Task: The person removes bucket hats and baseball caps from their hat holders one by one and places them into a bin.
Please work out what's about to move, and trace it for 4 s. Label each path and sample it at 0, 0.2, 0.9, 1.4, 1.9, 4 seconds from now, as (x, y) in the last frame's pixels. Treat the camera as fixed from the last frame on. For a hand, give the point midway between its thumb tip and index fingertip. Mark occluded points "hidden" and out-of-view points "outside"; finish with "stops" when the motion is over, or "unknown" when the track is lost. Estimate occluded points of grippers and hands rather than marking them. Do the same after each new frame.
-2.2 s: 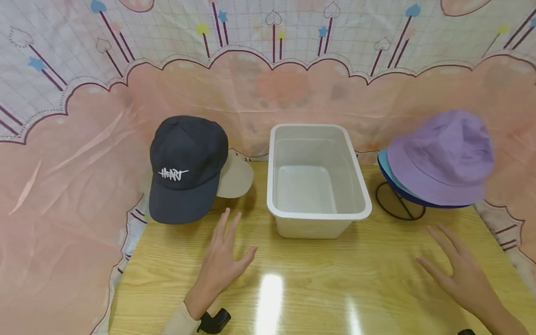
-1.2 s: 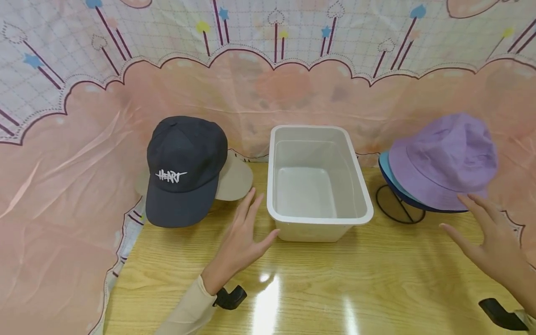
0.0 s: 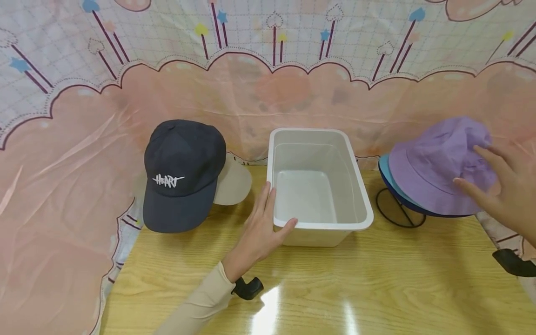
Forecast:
right hand: (460, 165) (459, 153) (448, 135) (441, 143) (458, 137) unknown

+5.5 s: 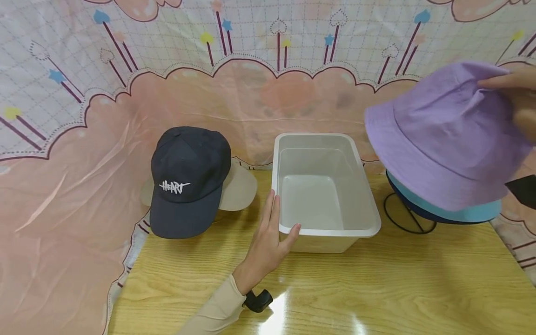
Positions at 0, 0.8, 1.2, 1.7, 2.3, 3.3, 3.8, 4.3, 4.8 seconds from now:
purple bucket hat: (448, 136) (382, 144) (352, 147) (330, 156) (317, 162) (320, 182) (319, 188) (315, 196) (308, 201)
right hand: (481, 94) (415, 85) (380, 100) (352, 114) (336, 127) (336, 154) (332, 161) (321, 171) (306, 188)

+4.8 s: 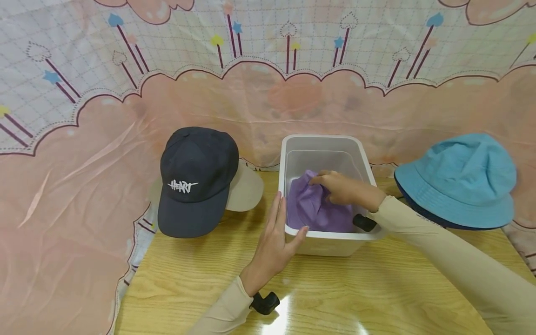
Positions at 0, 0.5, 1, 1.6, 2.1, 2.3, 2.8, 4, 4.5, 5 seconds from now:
right hand: (314, 190) (316, 186) (333, 169) (361, 157) (382, 154) (389, 151) (407, 148) (447, 143) (456, 151) (476, 151)

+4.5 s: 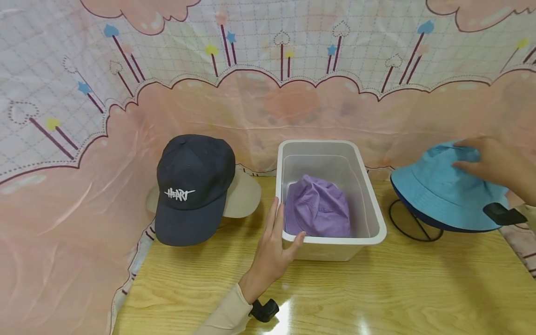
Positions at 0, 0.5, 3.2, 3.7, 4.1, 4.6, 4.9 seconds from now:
light blue bucket hat: (449, 187) (446, 189) hidden (422, 155) (408, 159) (377, 158) (357, 159)
right hand: (450, 155) (470, 154) unknown

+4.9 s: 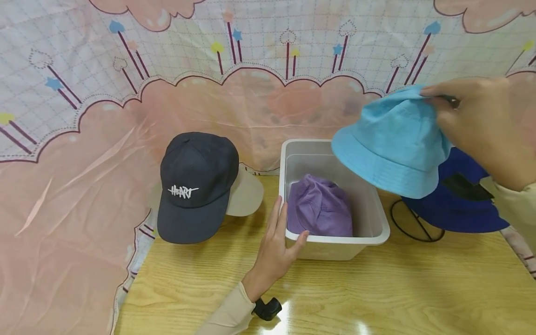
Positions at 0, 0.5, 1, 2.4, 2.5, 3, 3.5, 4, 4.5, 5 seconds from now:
light blue bucket hat: (394, 143) (370, 145) (352, 152) (332, 170) (330, 170) (320, 171) (329, 177) (323, 197) (321, 202) (321, 204)
right hand: (428, 85) (395, 96) (371, 103) (341, 129) (340, 128) (333, 131) (344, 138) (328, 164) (316, 184) (318, 193)

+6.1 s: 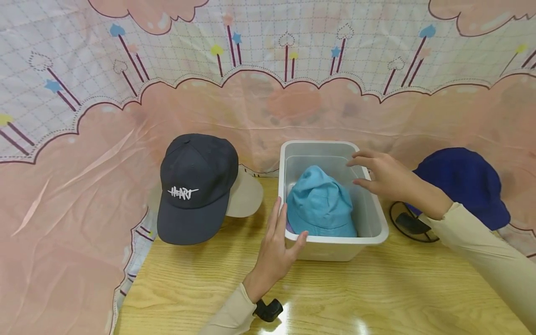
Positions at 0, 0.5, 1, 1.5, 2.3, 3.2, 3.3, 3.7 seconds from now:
navy blue bucket hat: (464, 185) (464, 185) (464, 185) (464, 185) (464, 185) (464, 185) (454, 184) (446, 184)
right hand: (344, 175) (359, 169) (375, 165) (391, 162) (421, 160) (442, 163) (444, 162) (455, 157)

